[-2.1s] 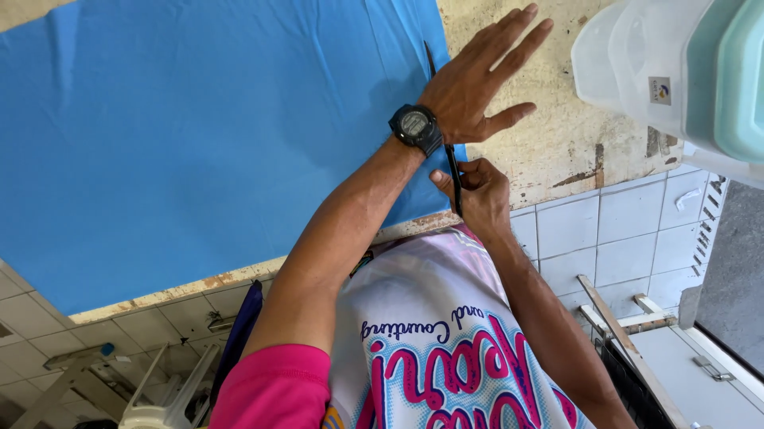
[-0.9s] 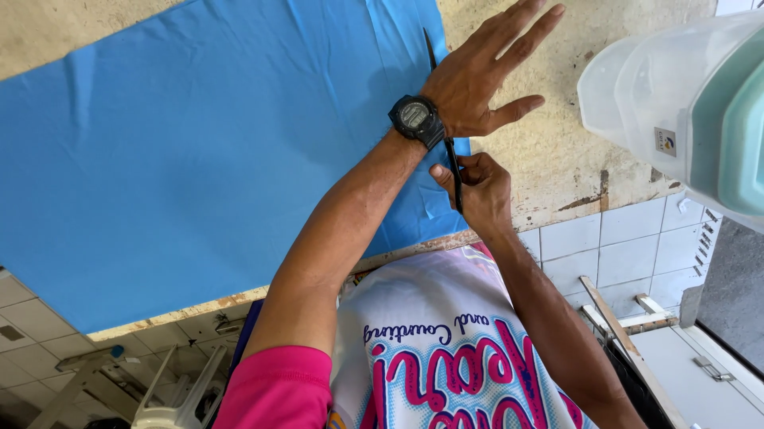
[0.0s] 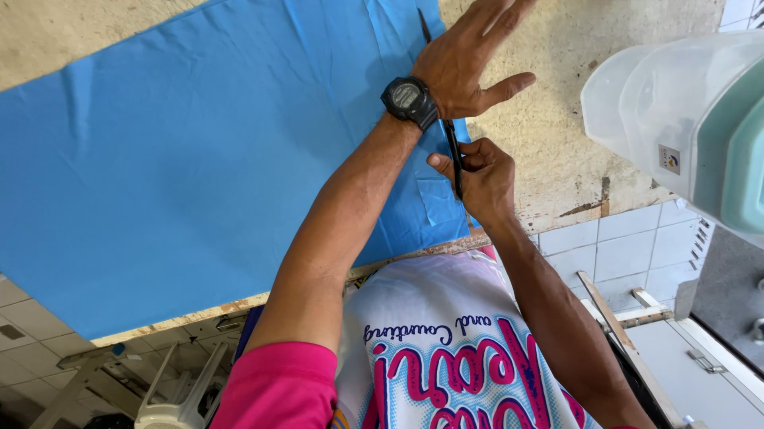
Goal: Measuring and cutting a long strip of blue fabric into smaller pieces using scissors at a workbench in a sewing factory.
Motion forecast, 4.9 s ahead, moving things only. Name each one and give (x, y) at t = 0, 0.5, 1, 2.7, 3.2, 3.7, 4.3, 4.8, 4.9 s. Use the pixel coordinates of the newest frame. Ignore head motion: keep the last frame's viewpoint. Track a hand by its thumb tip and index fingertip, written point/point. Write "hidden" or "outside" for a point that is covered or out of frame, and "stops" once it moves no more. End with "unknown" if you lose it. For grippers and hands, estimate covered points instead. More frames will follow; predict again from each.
black tailor's scissors: (448, 124) (444, 118) (441, 114) (433, 68) (430, 49) (498, 94) (540, 269) (610, 285) (634, 288)
thin blue fabric scrap: (473, 220) (473, 220) (473, 220) (473, 220) (473, 220) (473, 192) (473, 166) (562, 266) (672, 327)
left hand: (536, 79)/(535, 1) (543, 65)/outside (543, 55)/outside (524, 3)/outside unknown
right hand: (431, 159)/(455, 164) (428, 145)/(450, 149) (426, 136)/(446, 140) (413, 96)/(442, 105) (413, 84)/(444, 92) (482, 162)/(502, 136) (518, 315)/(541, 290) (587, 326)/(597, 304) (606, 324)/(614, 307)

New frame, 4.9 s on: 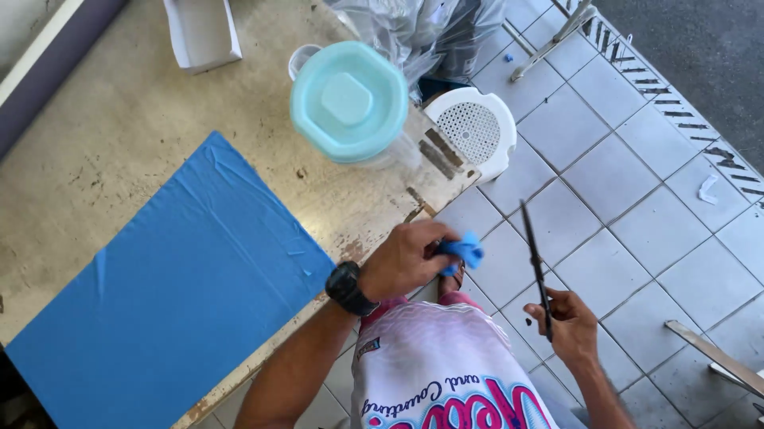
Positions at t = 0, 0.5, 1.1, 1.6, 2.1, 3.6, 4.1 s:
black tailor's scissors: (536, 262) (575, 259) (578, 282) (405, 313) (367, 345) (362, 310) (352, 300)
thin blue fabric scrap: (462, 250) (532, 129) (492, 155) hidden hidden hidden hidden
left hand: (450, 257)/(458, 246) (500, 134)/(514, 124) (490, 226)/(497, 216) (348, 305)/(351, 294) (305, 296)/(307, 286) (318, 295)/(323, 281) (318, 297)/(325, 287)
right hand: (528, 308)/(542, 292) (556, 300)/(567, 297) (551, 320)/(568, 313) (406, 372)/(423, 336) (363, 390)/(387, 372) (363, 346)/(382, 336) (356, 335)/(375, 327)

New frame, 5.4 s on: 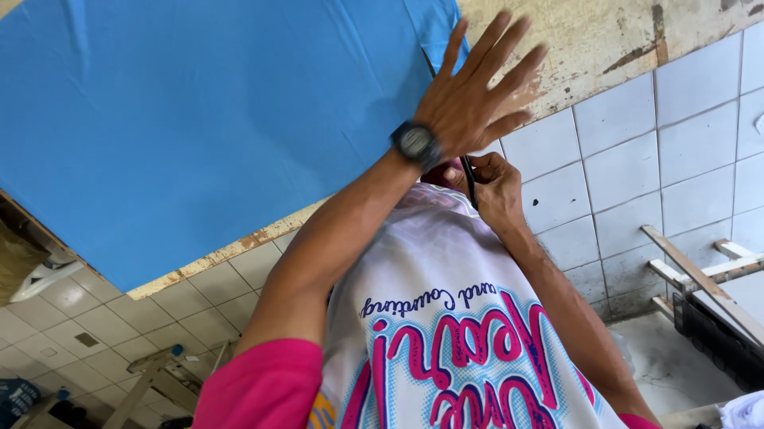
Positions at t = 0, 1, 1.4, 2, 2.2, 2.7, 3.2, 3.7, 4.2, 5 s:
black tailor's scissors: (466, 164) (449, 132) (442, 104) (437, 88) (438, 89) (429, 66) (419, 45) (415, 27) (416, 43) (407, 8)
left hand: (528, 115)/(537, 55) (530, 80)/outside (526, 56)/outside (520, 29)/outside (520, 25)/outside (515, 0)/outside outside outside outside outside
right hand: (448, 171)/(470, 177) (436, 155)/(455, 158) (430, 137)/(454, 143) (424, 119)/(451, 125) (426, 118)/(451, 124) (420, 100)/(446, 105) (410, 83)/(437, 89) (402, 63)/(429, 69) (404, 60)/(425, 68) (395, 41)/(423, 48)

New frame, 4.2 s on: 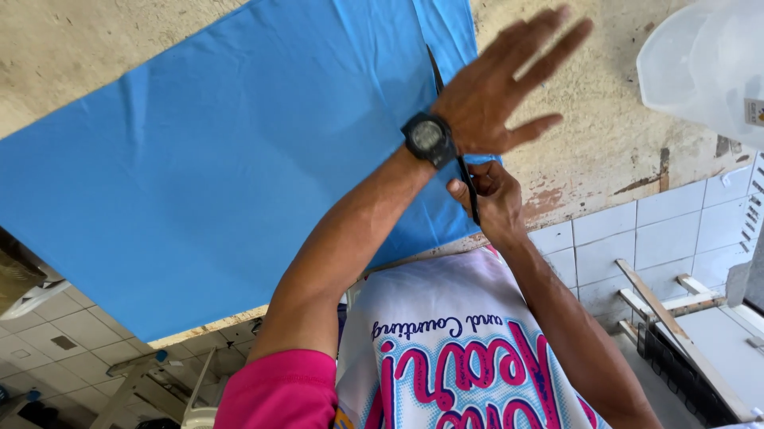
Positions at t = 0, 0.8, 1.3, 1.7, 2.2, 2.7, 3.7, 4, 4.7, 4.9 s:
black tailor's scissors: (460, 161) (456, 133) (451, 123) (448, 112) (445, 93) (442, 66) (428, 42) (514, 89) (552, 284) (569, 280)
left hand: (568, 117)/(578, 35) (544, 86)/(540, 9) (551, 69)/outside (541, 57)/outside (532, 28)/outside (531, 4)/outside outside outside outside outside
right hand: (450, 180)/(463, 178) (443, 162)/(466, 167) (435, 141)/(457, 146) (433, 139)/(458, 142) (431, 124)/(460, 127) (427, 102)/(457, 107) (418, 78)/(446, 81) (502, 166)/(513, 142) (534, 324)/(544, 311) (550, 322)/(559, 305)

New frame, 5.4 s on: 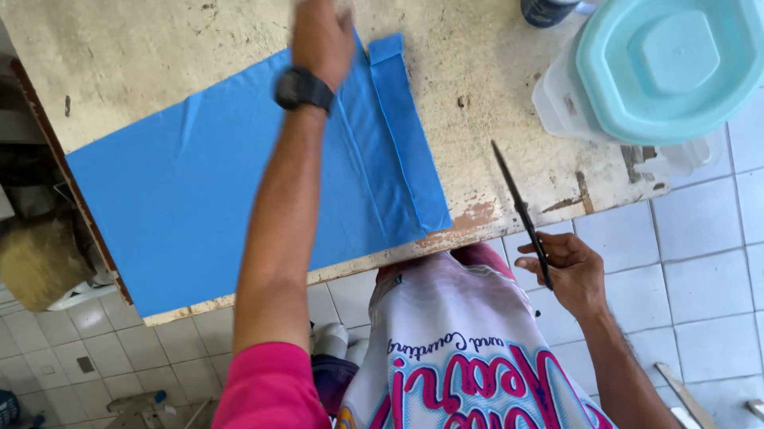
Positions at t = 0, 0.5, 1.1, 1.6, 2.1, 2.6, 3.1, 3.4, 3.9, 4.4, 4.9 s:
black tailor's scissors: (523, 211) (555, 229) (545, 259) (566, 246) (554, 242) (512, 307) (498, 298) (497, 293) (495, 286) (490, 277) (493, 273)
wide blue fabric strip: (409, 133) (420, 149) (418, 138) (421, 137) (424, 148) (428, 170) (430, 169) (436, 174) (453, 187) (462, 195) (454, 184)
left hand: (357, 29)/(359, 27) (419, 110)/(413, 88) (458, 168)/(451, 167) (451, 166)/(449, 169) (397, 105)/(387, 128) (432, 151)/(435, 149) (437, 156)/(439, 152) (448, 164)/(450, 164) (467, 218)/(472, 210) (467, 224)/(476, 214) (462, 207)/(473, 197)
right hand: (517, 266)/(534, 241) (542, 283)/(564, 263) (521, 299)/(546, 284) (540, 288)/(562, 270) (545, 282)/(560, 263) (550, 357)/(522, 311) (536, 345)/(512, 301) (537, 340)/(512, 294) (560, 329)/(508, 291) (547, 327)/(518, 293) (555, 335)/(519, 291)

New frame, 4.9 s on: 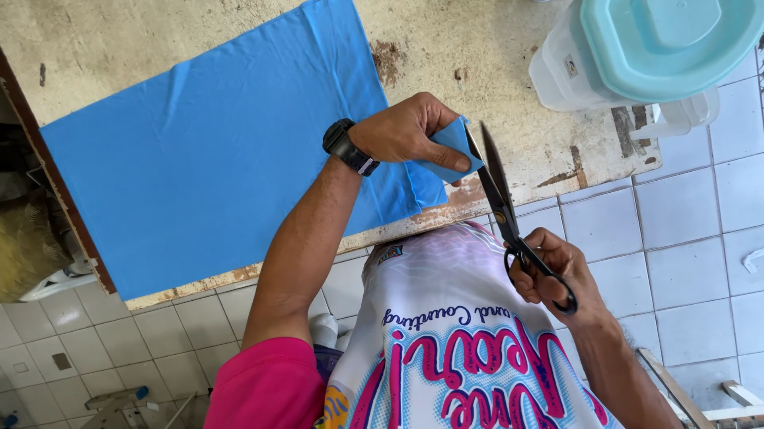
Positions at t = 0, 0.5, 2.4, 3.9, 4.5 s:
black tailor's scissors: (504, 217) (528, 185) (312, 177) hidden hidden
wide blue fabric strip: (454, 153) (420, 130) (188, 385) outside outside
left hand: (465, 166)/(476, 157) (430, 77)/(429, 77) (184, 395)/(175, 399) outside outside
right hand: (557, 295)/(519, 258) (527, 246)/(541, 214) (207, 311)/(195, 294) (11, 428)/(18, 420) outside

